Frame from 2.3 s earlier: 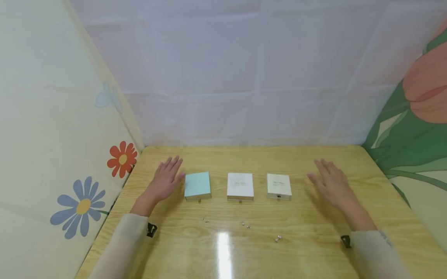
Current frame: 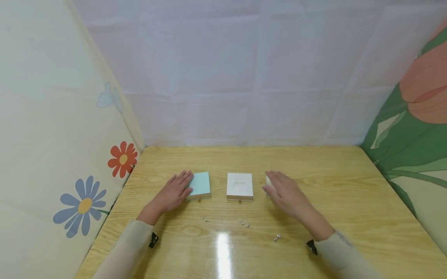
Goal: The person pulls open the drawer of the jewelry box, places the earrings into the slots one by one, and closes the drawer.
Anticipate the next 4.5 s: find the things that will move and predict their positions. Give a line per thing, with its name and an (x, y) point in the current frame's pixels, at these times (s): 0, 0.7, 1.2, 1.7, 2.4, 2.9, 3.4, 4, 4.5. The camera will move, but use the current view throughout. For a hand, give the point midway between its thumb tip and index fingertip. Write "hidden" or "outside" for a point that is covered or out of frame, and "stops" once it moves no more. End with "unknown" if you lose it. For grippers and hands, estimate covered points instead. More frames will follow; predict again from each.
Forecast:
right hand: (270, 180) (245, 185) (225, 193) (212, 200) (206, 203) (202, 204) stops

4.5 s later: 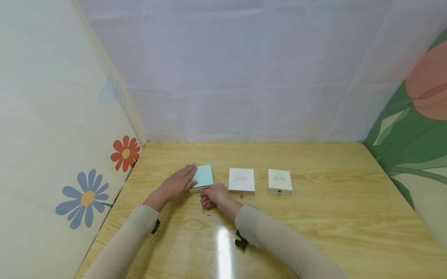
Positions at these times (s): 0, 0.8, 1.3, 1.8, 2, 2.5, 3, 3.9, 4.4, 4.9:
right hand: (203, 198) (204, 201) (204, 203) (204, 206) (205, 207) (205, 210) (205, 212) (210, 218) stops

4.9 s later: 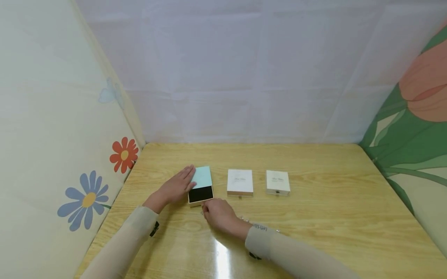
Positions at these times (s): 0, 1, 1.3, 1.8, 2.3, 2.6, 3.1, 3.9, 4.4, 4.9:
small silver earring: hidden (203, 211) (202, 210) (201, 206) (201, 202) (200, 201) (199, 198) (196, 197) (196, 196) hidden
right hand: (208, 217) (206, 214) (205, 214) (204, 211) (204, 207) (203, 204) (201, 201) (196, 199) stops

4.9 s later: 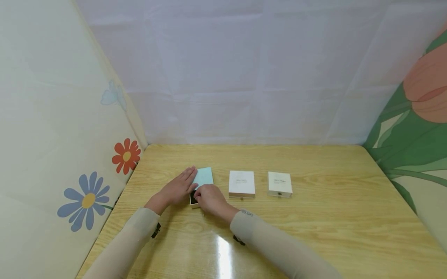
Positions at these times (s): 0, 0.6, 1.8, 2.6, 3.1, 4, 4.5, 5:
right hand: (198, 200) (201, 200) (202, 199) (201, 198) (203, 199) (201, 215) (203, 216) (205, 221)

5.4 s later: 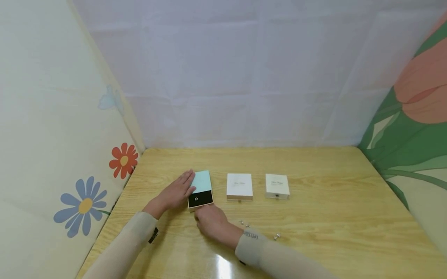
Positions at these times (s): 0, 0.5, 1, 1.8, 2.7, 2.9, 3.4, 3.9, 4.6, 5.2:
small silver earring: hidden hidden hidden hidden (193, 219) (193, 216) (196, 206) (200, 200) (203, 198) (204, 197)
right hand: (202, 226) (204, 219) (207, 222) (203, 231) (195, 224) (195, 220) (198, 211) (202, 204) (205, 201) (207, 199)

